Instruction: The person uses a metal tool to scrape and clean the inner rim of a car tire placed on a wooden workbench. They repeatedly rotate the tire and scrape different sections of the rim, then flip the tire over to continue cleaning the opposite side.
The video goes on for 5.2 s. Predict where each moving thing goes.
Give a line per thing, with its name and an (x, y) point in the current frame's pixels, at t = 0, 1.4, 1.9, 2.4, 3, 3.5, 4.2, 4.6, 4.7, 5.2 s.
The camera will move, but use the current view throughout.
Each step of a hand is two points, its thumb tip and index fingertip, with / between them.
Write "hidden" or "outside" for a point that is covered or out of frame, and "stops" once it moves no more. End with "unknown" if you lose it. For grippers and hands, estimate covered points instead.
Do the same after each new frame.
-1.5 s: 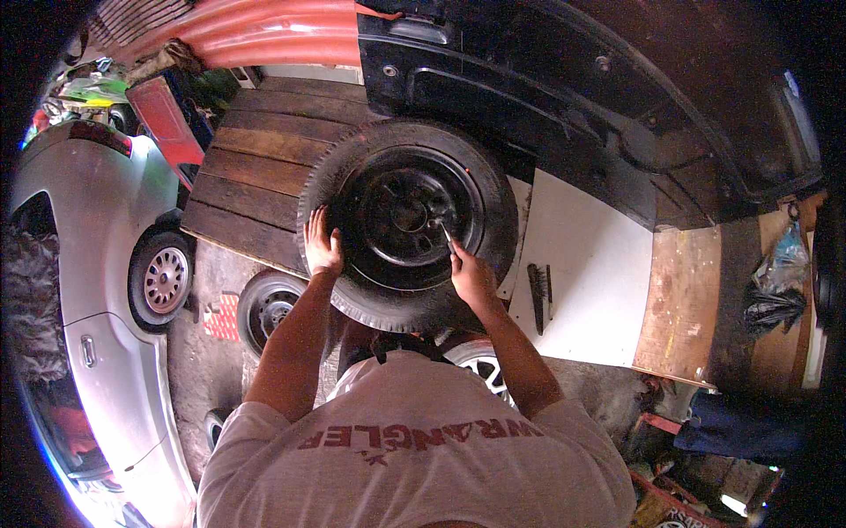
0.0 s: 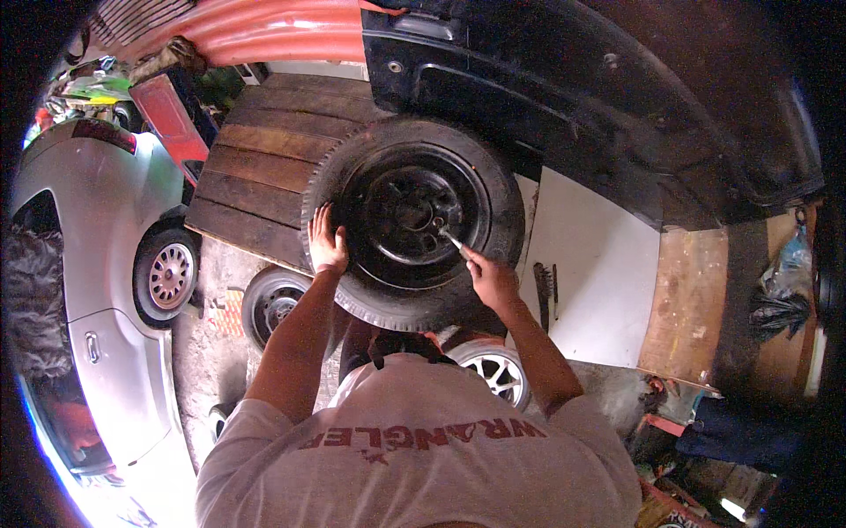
small metal scraping brush with dark handle: (460, 247) (448, 239) (428, 245) (425, 257) (431, 232) (414, 210) (418, 209) (418, 243) (424, 224) (415, 244)
left hand: (342, 226)/(327, 204) (347, 221)/(334, 199) (348, 214)/(336, 189) stops
right hand: (466, 261)/(463, 243) (457, 252)/(459, 238) (434, 259)/(436, 245) (432, 267)/(434, 254) (434, 251)/(438, 237) (416, 232)/(419, 216) (423, 231)/(423, 214) (425, 256)/(424, 240) (427, 240)/(427, 224) (420, 258)/(420, 241)

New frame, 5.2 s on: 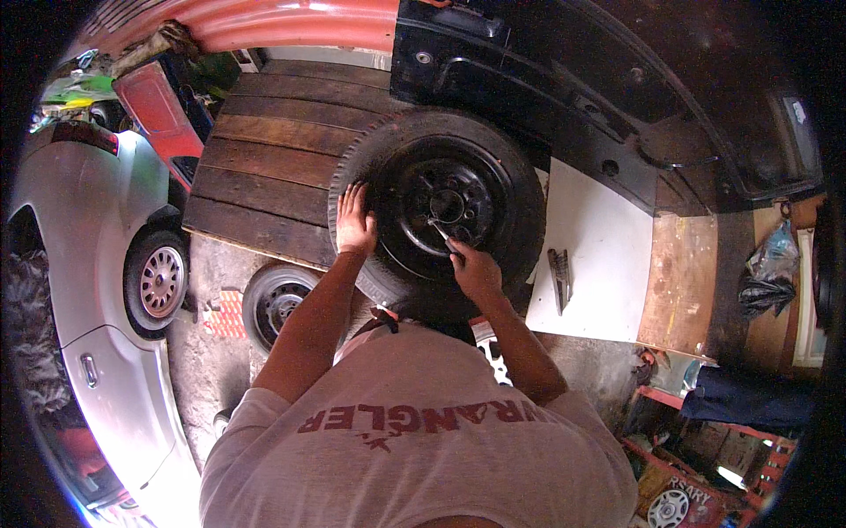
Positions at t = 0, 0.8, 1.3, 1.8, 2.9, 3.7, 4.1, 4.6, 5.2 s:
small metal scraping brush with dark handle: (447, 240) (439, 228) (437, 205) (443, 205) (449, 250) (465, 207) (454, 208) (474, 203) (459, 209)
right hand: (452, 254)/(451, 237) (446, 242)/(447, 227) (441, 218)/(443, 205) (445, 225)/(449, 212) (452, 260)/(454, 245) (467, 217)/(471, 198) (453, 229)/(458, 208) (469, 211)/(474, 195) (455, 222)/(461, 203)

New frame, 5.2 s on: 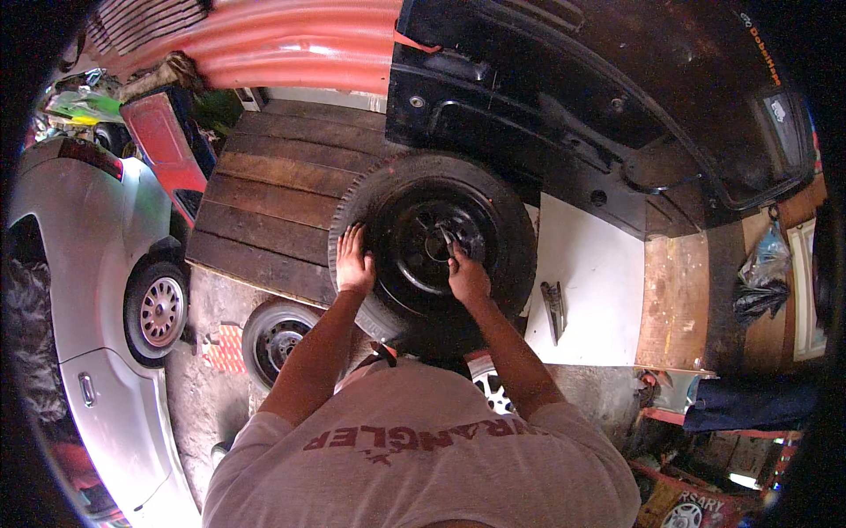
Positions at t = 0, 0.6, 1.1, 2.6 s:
small metal scraping brush with dark handle: (451, 248) (434, 252) (436, 258) (458, 293)
right hand: (448, 261)/(452, 242) (442, 268)/(445, 253) (438, 272)/(440, 253) (464, 308)/(466, 291)

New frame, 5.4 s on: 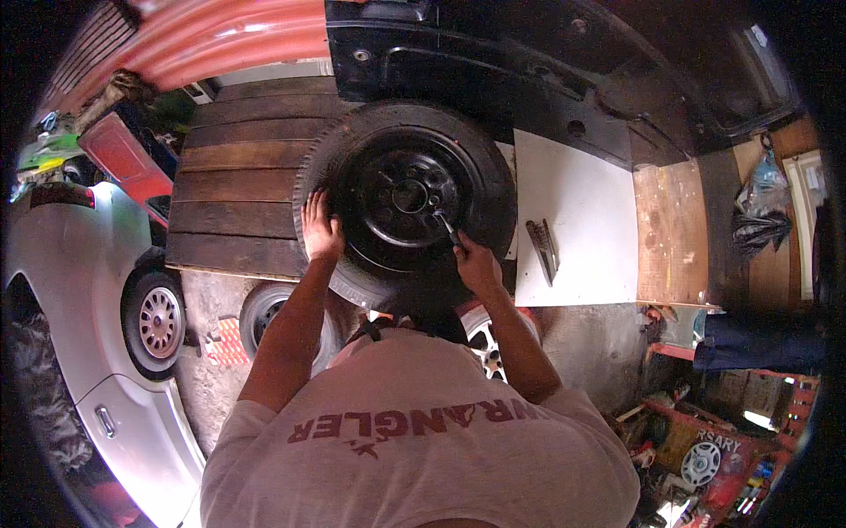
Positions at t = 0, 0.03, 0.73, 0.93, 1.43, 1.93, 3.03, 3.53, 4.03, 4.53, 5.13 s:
small metal scraping brush with dark handle: (452, 232) (453, 233) (475, 213) (471, 227) (431, 264) (496, 243) (477, 267) hidden hidden hidden hidden
left hand: (336, 216)/(325, 189) (335, 217)/(324, 190) (335, 211)/(324, 184) (334, 210)/(323, 184) (334, 207)/(322, 181) (314, 225)/(300, 207) (313, 264)/(309, 252) (314, 253)/(334, 255) (303, 256)/(330, 251) (318, 245)/(348, 242) (319, 254)/(337, 243)
right hand: (456, 245)/(460, 229) (457, 249)/(460, 233) (476, 225)/(479, 210) (473, 242)/(479, 230) (438, 279)/(440, 262) (487, 257)/(495, 247) (460, 282)/(462, 278) (478, 279)/(470, 273) (472, 276)/(460, 261) (482, 275)/(469, 260) (481, 273)/(469, 257)

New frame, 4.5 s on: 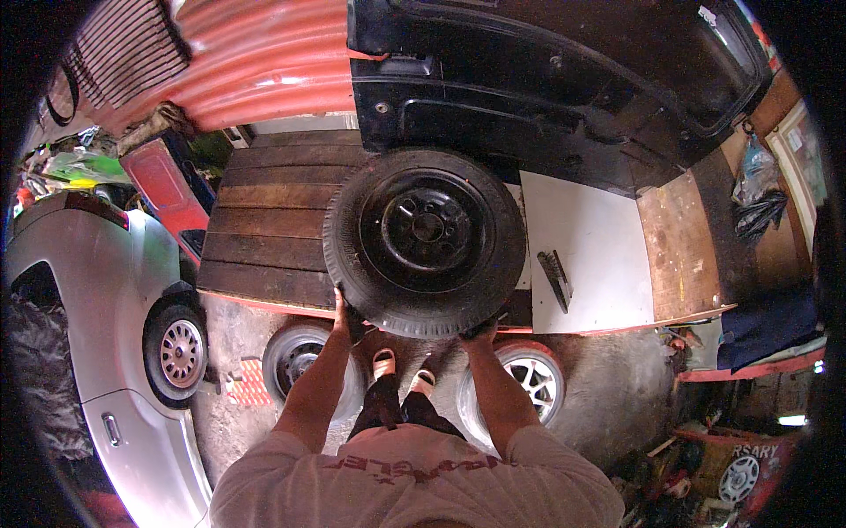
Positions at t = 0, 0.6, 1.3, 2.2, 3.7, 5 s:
car tire with black steel rim: (426, 236) (417, 233) (414, 271) (429, 248) (427, 157) (433, 141)
right hand: (490, 311)/(478, 299) (489, 307)/(476, 294) (493, 327)/(473, 310) (529, 303)/(520, 282) (490, 207)/(499, 211) (506, 173)/(549, 170)

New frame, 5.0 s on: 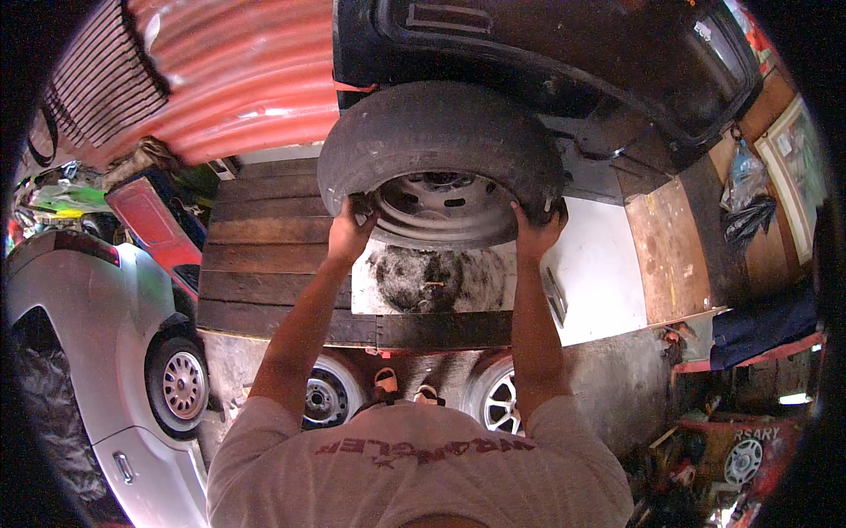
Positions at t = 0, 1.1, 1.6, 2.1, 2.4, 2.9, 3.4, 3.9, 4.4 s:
car tire with black steel rim: (440, 174) (441, 270) (442, 297) (432, 285) (435, 270) (429, 279) stops
small metal scraping brush with dark handle: hidden (574, 292) (551, 317) (534, 335) (543, 315) (534, 327) (544, 303) (468, 296) (454, 305)
left hand: (377, 213)/(359, 201) (298, 258)/(333, 250) (308, 284)/(332, 273) (310, 272)/(336, 267) (321, 262)/(347, 260) (324, 273)/(341, 275) (369, 286)/(348, 264) (379, 295)/(359, 275) (375, 298)/(359, 276)
right hand: (513, 204)/(555, 199) (570, 275)/(553, 259) (545, 316)/(529, 310) (517, 320)/(506, 318) (525, 307)/(517, 306) (510, 324)/(512, 325) (531, 298)/(531, 302) (474, 306)/(475, 292) (459, 317)/(458, 304)

